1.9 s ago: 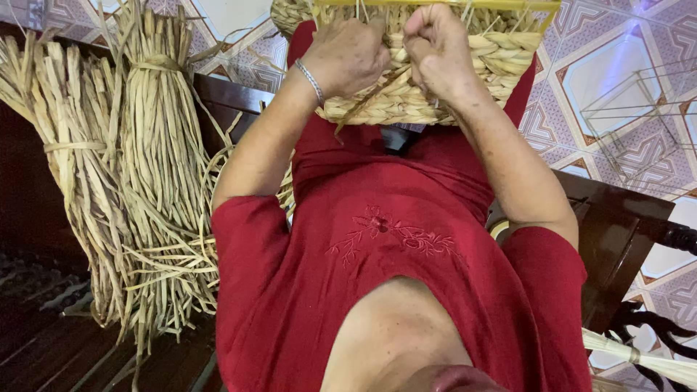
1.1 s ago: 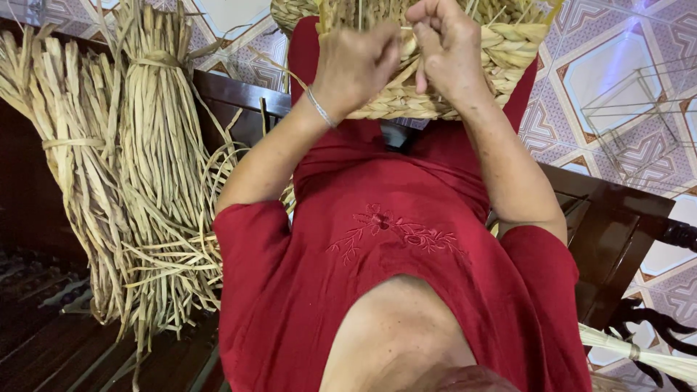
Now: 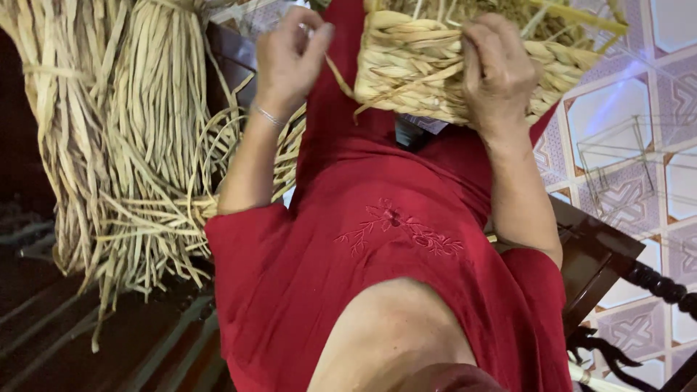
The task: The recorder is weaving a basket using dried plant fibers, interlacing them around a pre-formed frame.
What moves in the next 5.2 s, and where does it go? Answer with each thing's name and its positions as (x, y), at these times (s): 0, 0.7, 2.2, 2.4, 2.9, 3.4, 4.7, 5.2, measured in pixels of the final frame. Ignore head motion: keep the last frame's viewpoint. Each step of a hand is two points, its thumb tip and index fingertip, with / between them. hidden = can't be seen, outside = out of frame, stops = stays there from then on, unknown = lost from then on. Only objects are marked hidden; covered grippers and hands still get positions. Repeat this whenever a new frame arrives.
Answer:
woven basket on yellow frame: (468, 60) (453, 51) (491, 65) (491, 66) (483, 66) (479, 66) (484, 64) (484, 71)
flat yellowish fiber strand: hidden hidden (347, 45) (352, 47) (432, 45) (429, 53) (396, 107) (391, 125)
left hand: (327, 24)/(316, 28) (228, 57)/(221, 58) (447, 36)/(451, 22) (448, 40)/(454, 24) (417, 95)/(422, 75) (401, 8)/outside (437, 80)/(436, 69) (392, 29)/(386, 21)
right hand: (471, 37)/(470, 28) (485, 44)/(472, 37) (504, 33)/(492, 35) (505, 31)/(494, 26) (502, 39)/(491, 27) (478, 45)/(479, 36) (468, 34)/(469, 25) (469, 39)/(469, 30)

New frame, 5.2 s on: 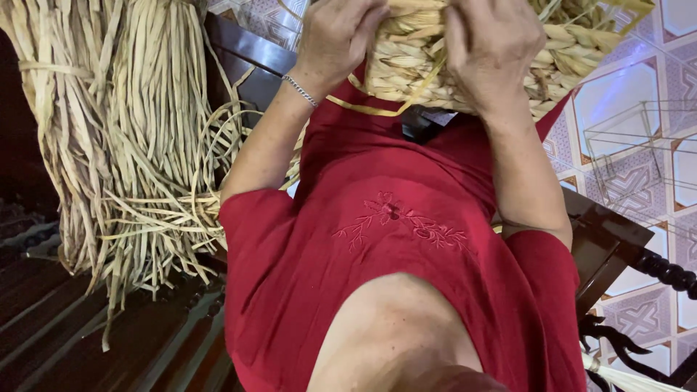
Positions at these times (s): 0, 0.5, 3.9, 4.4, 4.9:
woven basket on yellow frame: (479, 52) (465, 55) (514, 70) (516, 68) (510, 67)
flat yellowish fiber strand: (387, 112) (386, 105) hidden (466, 26) outside
left hand: (384, 13)/(376, 5) (268, 90)/(256, 72) (438, 25)/(468, 0) (441, 65)/(467, 44) outside/(447, 3)
right hand: (463, 20)/(462, 9) (472, 5)/(480, 15) (487, 49)/(493, 5) (506, 30)/(503, 17) (513, 20)/(507, 16)

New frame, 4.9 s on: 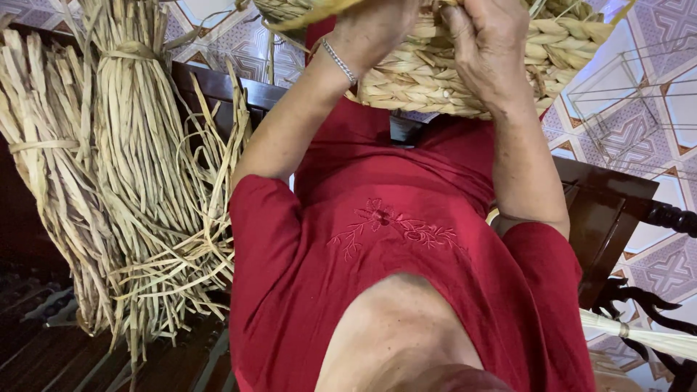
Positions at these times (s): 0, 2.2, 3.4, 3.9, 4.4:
woven basket on yellow frame: (468, 57) (482, 53) (484, 51) (476, 58) (470, 62)
flat yellowish fiber strand: (321, 12) hidden (362, 41) (358, 42) (348, 49)
thick pale fiber strand: hidden hidden (375, 4) (329, 7) (298, 14)
left hand: (405, 1)/(397, 7) (380, 16)/outside outside outside (184, 7)/outside
right hand: (458, 13)/(450, 11) (429, 0)/outside outside (642, 17)/(654, 8) (452, 13)/(459, 4)

